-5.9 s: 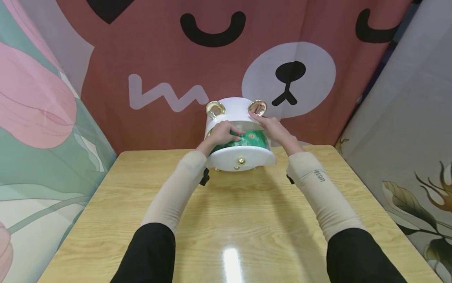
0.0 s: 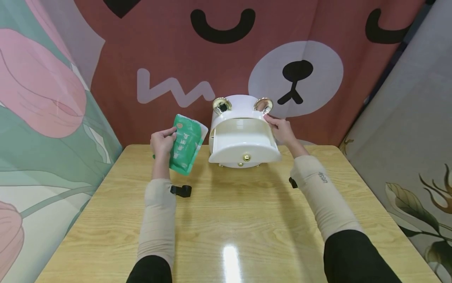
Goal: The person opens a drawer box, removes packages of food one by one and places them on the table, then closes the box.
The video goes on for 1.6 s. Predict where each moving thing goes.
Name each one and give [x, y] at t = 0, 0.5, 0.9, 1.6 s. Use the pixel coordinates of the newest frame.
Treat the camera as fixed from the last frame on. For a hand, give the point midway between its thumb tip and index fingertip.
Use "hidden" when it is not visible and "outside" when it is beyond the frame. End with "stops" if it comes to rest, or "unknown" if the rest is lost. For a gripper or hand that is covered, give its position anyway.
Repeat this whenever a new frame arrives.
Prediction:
green food packet: hidden [188, 149] [190, 154] [192, 162]

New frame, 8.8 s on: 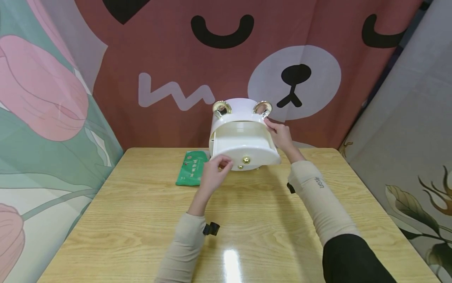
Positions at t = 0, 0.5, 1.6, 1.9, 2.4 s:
left hand: [234, 162] [241, 167] [251, 161] stops
right hand: [268, 123] [268, 123] [267, 122] [266, 122] [259, 118]

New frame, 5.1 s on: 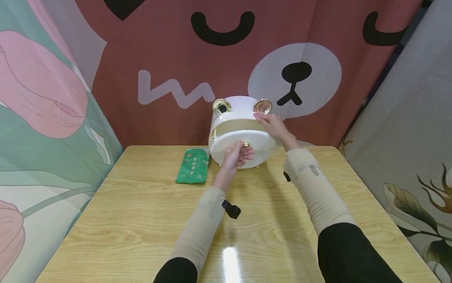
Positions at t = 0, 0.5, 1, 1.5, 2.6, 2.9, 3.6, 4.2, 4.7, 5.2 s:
white semicircular tilt-out drawer with gold knob: [244, 142] [243, 139] [243, 137] [243, 134] [242, 130] stops
left hand: [250, 144] [249, 141] [249, 138] [248, 136] [247, 131] [247, 131] [245, 134] [245, 141] [247, 147] [247, 149]

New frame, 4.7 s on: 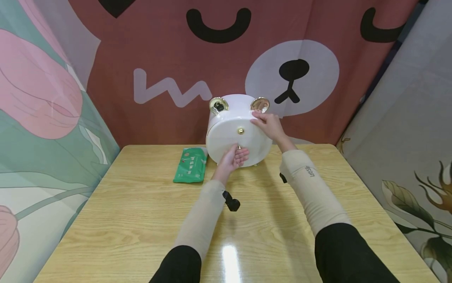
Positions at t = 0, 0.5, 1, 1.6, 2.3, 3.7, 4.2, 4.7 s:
white rectangular drawer with gold knob: [239, 147] [240, 146] [239, 146] [239, 148] [239, 151] [238, 158] [240, 159] [241, 160]
left hand: [245, 146] [244, 148] [244, 147] [244, 148] [244, 150] [244, 156] [244, 159] [245, 161]

